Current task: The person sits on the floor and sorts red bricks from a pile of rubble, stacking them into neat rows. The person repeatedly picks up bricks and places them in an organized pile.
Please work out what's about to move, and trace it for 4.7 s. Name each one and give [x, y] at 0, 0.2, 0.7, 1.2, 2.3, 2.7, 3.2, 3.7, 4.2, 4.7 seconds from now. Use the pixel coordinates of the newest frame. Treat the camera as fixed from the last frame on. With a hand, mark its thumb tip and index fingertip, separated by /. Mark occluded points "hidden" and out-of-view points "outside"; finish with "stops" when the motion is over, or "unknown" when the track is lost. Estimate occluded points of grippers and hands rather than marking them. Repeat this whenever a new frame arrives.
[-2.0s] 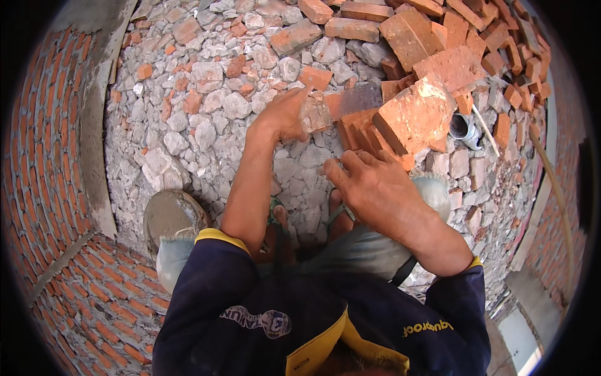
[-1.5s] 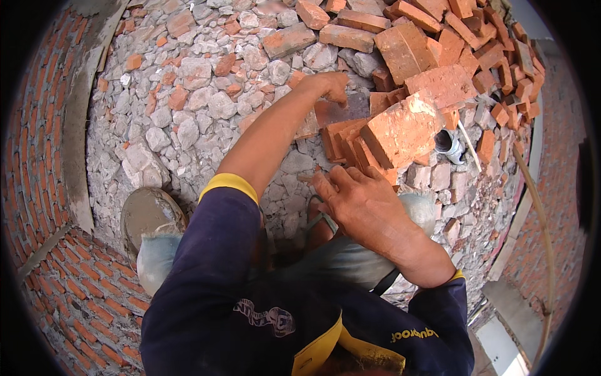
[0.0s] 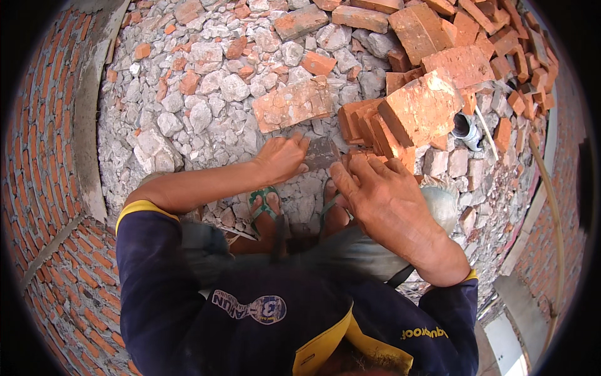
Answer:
dark purplish brick: [315, 153] [312, 131] [320, 129] [320, 129] hidden hidden hidden hidden hidden hidden
brownish orange brick: [413, 35] [413, 35] [413, 35] [415, 43] [311, 142] [316, 139] [314, 136] [296, 145] stops
orange brick with dark smudge: hidden hidden hidden hidden [440, 137] [440, 137] [440, 137] [435, 135] [500, 172] [335, 191]
left hand: [299, 171]/[302, 143] [296, 169]/[314, 150] [362, 46]/[378, 38] [397, 30]/[415, 26] [312, 159]/[331, 147] [313, 159]/[330, 151] [309, 155]/[328, 143] [234, 156]/[235, 143] [259, 142]/[258, 139] [253, 117]/[273, 130]
right hand: [350, 200]/[343, 171] [347, 198]/[340, 169] [346, 202]/[332, 174] [367, 199]/[359, 167] [344, 209]/[335, 183] [345, 213]/[334, 185] [409, 217]/[418, 170] [428, 142]/[439, 113] [497, 196]/[522, 176] [343, 213]/[319, 178]

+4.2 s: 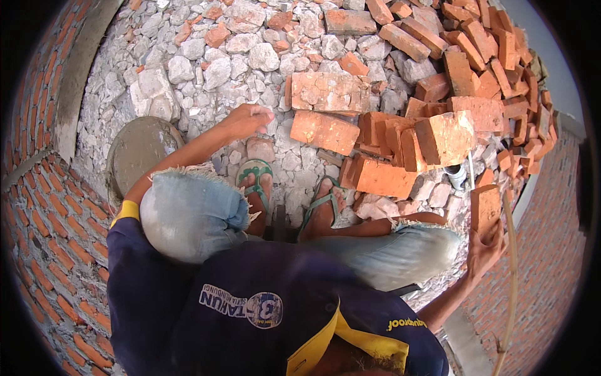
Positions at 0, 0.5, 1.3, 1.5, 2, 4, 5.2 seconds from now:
orange brick with dark smudge: [485, 211] [349, 188] [338, 135] [333, 133] [317, 133] [294, 137] hidden
orange brick with white spot: hidden hidden hidden hidden hidden [450, 135] [319, 142]
left hand: [272, 119]/[267, 116] [275, 92]/[284, 112] [284, 102]/[295, 120] [280, 102]/[294, 120] [279, 107]/[299, 122] [228, 123]/[230, 126] [257, 94]/[270, 108]
right hand: [475, 231]/[500, 219] [350, 211]/[342, 171] [324, 168]/[360, 142] [332, 155]/[367, 138] [328, 151]/[332, 145] [450, 134]/[463, 120] [332, 169]/[317, 113]

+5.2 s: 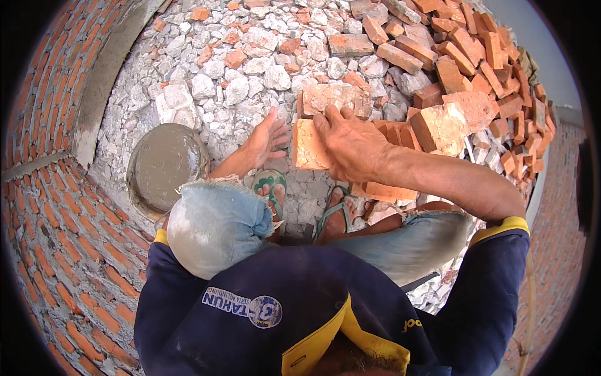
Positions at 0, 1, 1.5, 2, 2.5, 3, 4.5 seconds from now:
rough red brick: hidden hidden [489, 112] [523, 115] [347, 49] [324, 79] [300, 77]
dusty pale orange brick: [399, 58] [399, 58] [399, 58] [399, 58] [399, 58] [399, 58] [332, 83]
left hand: [273, 107]/[283, 124] [257, 127]/[255, 132] [251, 132]/[248, 137] [263, 110]/[261, 116] [263, 98]/[266, 100] [271, 99]/[273, 100] [258, 106]/[259, 108]
right hand: [341, 167]/[325, 117] [466, 126]/[478, 140] [483, 121]/[482, 123] [535, 138]/[532, 136] [353, 41]/[362, 45] [339, 91]/[325, 69] [339, 76]/[326, 75]

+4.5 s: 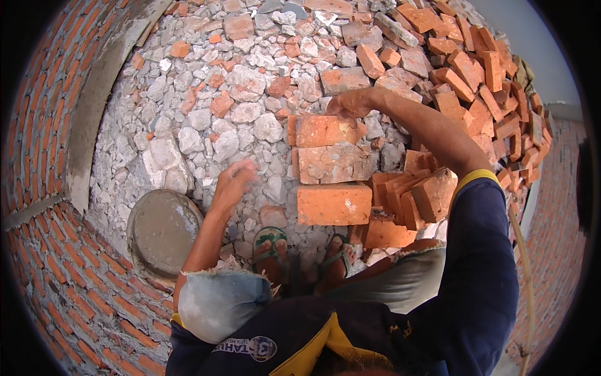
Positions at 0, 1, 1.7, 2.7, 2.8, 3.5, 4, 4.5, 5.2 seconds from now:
dusty red brick: [400, 88] [332, 126] [329, 128] hidden hidden hidden hidden hidden hidden
smooth orange brick: [449, 108] [449, 108] [448, 110] [336, 128] [336, 126] [337, 125] stops
grey cement-coated brick: [345, 80] [345, 80] [345, 80] [345, 80] [345, 80] [340, 80] [350, 50] [339, 172] [341, 164]
left hand: [251, 165]/[252, 162] [254, 166]/[256, 163] [240, 173]/[242, 170] [255, 166]/[256, 163] [252, 166]/[254, 163] [241, 183]/[242, 181] [251, 179]/[251, 178] [264, 170]/[261, 164] [312, 185]/[297, 141]
right hand: [334, 119]/[319, 117] [353, 148]/[326, 111] [435, 121]/[447, 94] [353, 145]/[317, 113] [346, 143]/[316, 112] [352, 94]/[330, 69] [375, 67]/[362, 30] [361, 191]/[350, 159] [354, 131]/[354, 104]

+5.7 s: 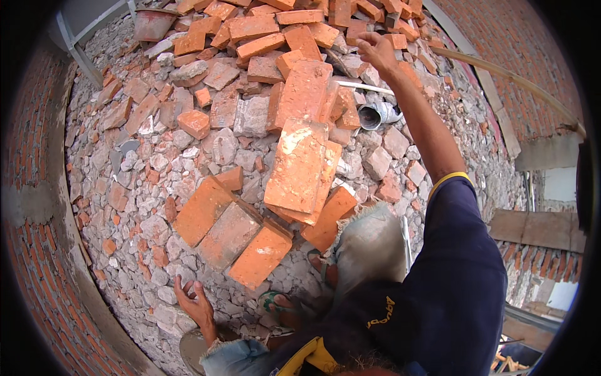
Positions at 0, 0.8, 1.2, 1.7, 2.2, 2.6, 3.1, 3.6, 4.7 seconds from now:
speckled orange brick: [346, 108] [332, 110] [334, 106] [331, 108] [379, 119] [207, 183] [195, 225] stops
plain orange brick: hidden hidden [297, 72] [297, 72] [297, 72] [298, 69] [299, 66] [300, 64] [271, 168]
left hand: [196, 282]/[178, 276] [181, 293]/[162, 287] [174, 281]/[160, 274] [185, 286]/[175, 282] [190, 279]/[182, 274] [191, 264]/[185, 254] [191, 281]/[186, 276] [194, 289]/[190, 287] [195, 298]/[192, 296]
right hand: [355, 40]/[356, 37] [341, 124]/[322, 93] [346, 114]/[351, 92] [339, 122]/[350, 98] [379, 118]/[384, 98] [270, 176]/[224, 157] [273, 90]/[252, 76] [289, 76]/[309, 61] [257, 102]/[222, 110]

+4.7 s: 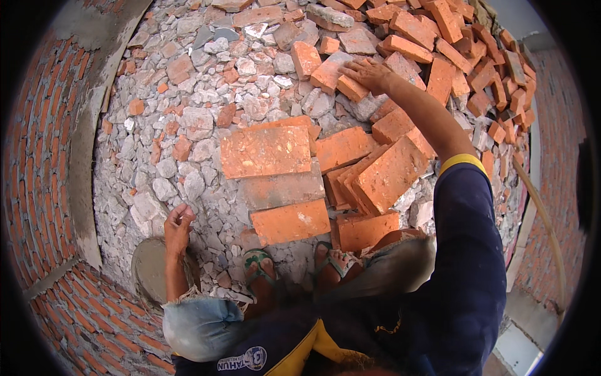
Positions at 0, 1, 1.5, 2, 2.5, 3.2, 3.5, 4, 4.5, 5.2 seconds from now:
bright orange brick: [359, 83] [348, 145] [348, 145] hidden hidden hidden hidden hidden hidden hidden
reddish orange brick: [394, 124] [393, 127] [405, 115] [348, 144] [344, 134] hidden hidden hidden hidden hidden
pinkish red brick: [383, 110] [383, 110] [383, 110] [388, 112] [391, 113] [352, 130] [350, 126] [351, 138] stops
worn orange brick: [424, 144] [424, 144] [424, 144] [424, 144] [424, 144] [424, 144] [424, 144] [423, 142] [422, 141] [417, 100]
left hand: [189, 210]/[185, 206] [187, 214]/[183, 209] [180, 219]/[177, 212] [183, 213]/[177, 207] [184, 210]/[178, 202] [180, 209]/[175, 203] [177, 213]/[174, 210] [172, 211]/[170, 206] [172, 209]/[168, 204] [177, 212]/[174, 206]
right hand: [372, 89]/[339, 70] [410, 140]/[373, 116] [423, 116]/[398, 97] [363, 133]/[334, 119] [403, 118]/[393, 105] [346, 122]/[326, 104] [338, 113]/[325, 109] [339, 120]/[330, 111] [427, 156]/[411, 123] [421, 119]/[424, 87]

